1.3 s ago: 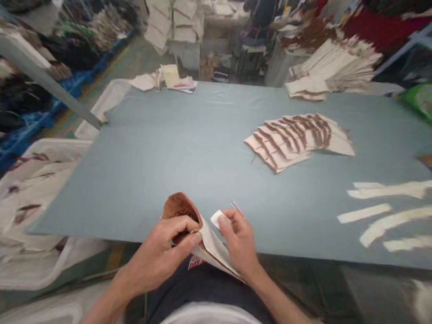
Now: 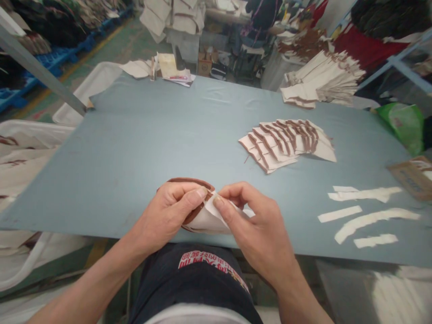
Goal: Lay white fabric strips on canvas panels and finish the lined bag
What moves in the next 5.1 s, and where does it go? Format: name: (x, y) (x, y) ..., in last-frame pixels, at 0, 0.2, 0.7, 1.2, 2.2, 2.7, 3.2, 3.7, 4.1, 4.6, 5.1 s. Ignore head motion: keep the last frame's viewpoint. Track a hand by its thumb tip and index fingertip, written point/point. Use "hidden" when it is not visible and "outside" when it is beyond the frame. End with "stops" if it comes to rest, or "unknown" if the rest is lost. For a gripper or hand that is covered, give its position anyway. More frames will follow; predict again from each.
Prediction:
canvas bag with brown lining: (197, 209) (201, 213) (204, 208) (204, 208) (207, 209) (203, 205) (205, 205) (202, 200) (193, 188) (191, 195) (198, 234)
smooth white fabric strap: (216, 206) (217, 206) (220, 206) (220, 205) (222, 203) (219, 203) (224, 203) (222, 201) (224, 204) (218, 221) (219, 259)
left hand: (208, 189)/(190, 214) (207, 189)/(190, 213) (211, 191)/(192, 216) (211, 192)/(192, 215) (212, 204)/(212, 211) (210, 208)/(211, 207) (209, 205)/(213, 204) (210, 199)/(211, 201) (208, 200)/(213, 209) (204, 203)/(211, 215) (210, 209)/(201, 219)
right hand: (221, 199)/(217, 206) (223, 198)/(219, 207) (225, 197)/(224, 207) (226, 197)/(224, 207) (224, 194)/(221, 202) (220, 193)/(218, 201) (219, 189)/(220, 199) (216, 187)/(216, 196) (217, 192)/(219, 204) (209, 199)/(216, 205) (209, 196)/(216, 212)

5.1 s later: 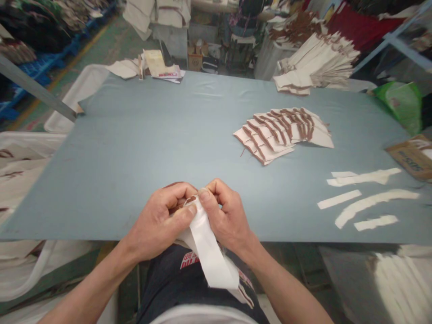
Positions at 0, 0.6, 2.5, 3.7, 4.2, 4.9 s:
canvas bag with brown lining: (189, 229) (194, 218) (223, 248) (255, 257) (251, 249) (238, 244)
smooth white fabric strap: (211, 252) (200, 297) (247, 316) (254, 306) (254, 299) (238, 295)
left hand: (200, 205)/(192, 215) (205, 227)/(206, 242) (226, 246)/(207, 256) (248, 235)/(211, 255) (248, 227)/(215, 253) (242, 229)/(204, 248)
right hand: (198, 192)/(207, 207) (182, 240)/(196, 218) (244, 251)/(243, 261) (242, 229)/(261, 240) (246, 219)/(263, 236) (243, 234)/(248, 248)

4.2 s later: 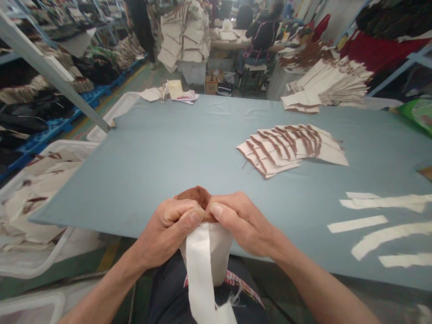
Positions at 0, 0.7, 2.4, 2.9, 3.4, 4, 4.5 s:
canvas bag with brown lining: (209, 234) (199, 228) hidden hidden hidden hidden hidden
smooth white fabric strap: (200, 273) (189, 267) hidden hidden hidden hidden hidden
left hand: (204, 209)/(183, 236) (196, 208)/(175, 231) unknown
right hand: (211, 208)/(225, 227) (207, 222)/(209, 234) unknown

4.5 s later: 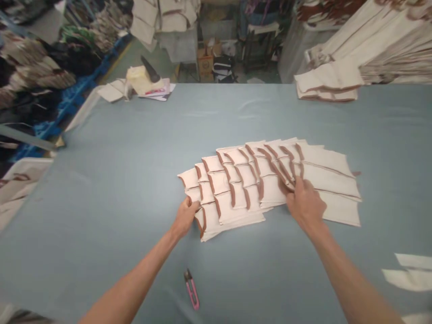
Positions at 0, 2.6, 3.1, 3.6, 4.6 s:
fanned stack of brown-trimmed canvas panels: (260, 184) (241, 153) stops
right hand: (295, 193)/(296, 180) (355, 231)/(351, 230) (363, 233)/(361, 232) (393, 232)/(390, 237) (386, 228)/(379, 227)

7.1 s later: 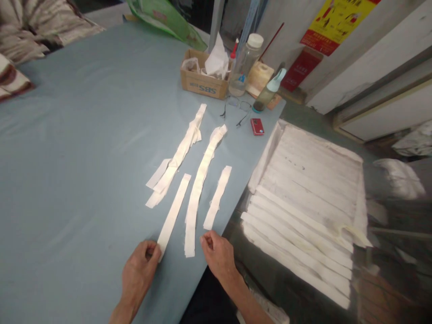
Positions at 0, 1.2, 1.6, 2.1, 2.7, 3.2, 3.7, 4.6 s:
short wrinkled white fabric strip: (217, 197) (220, 194) (220, 209) (181, 300) outside outside hidden hidden
left hand: (158, 248)/(156, 254) (141, 248)/(141, 251) (139, 274)/(139, 275) outside outside outside unknown
right hand: (204, 237)/(203, 242) (214, 221)/(217, 224) (213, 240)/(214, 243) outside outside outside unknown

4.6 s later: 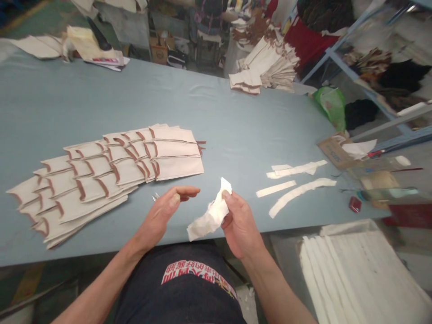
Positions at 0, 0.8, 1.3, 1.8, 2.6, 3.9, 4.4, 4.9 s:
short wrinkled white fabric strip: (213, 214) (210, 221) (207, 212) (211, 199) (199, 219) (210, 223) (203, 211) (198, 217)
left hand: (183, 195)/(196, 193) (207, 195)/(214, 221) (210, 208)/(205, 220) (195, 208)/(194, 198) (193, 210)/(188, 224) (196, 211)/(201, 214) (187, 208)/(182, 223) (170, 217)/(171, 227)
right hand: (222, 191)/(215, 199) (234, 181)/(229, 189) (241, 189)/(217, 200) (205, 208)/(206, 214) (213, 222)/(211, 223) (223, 202)/(210, 211) (228, 194)/(227, 201) (229, 187)/(236, 198)

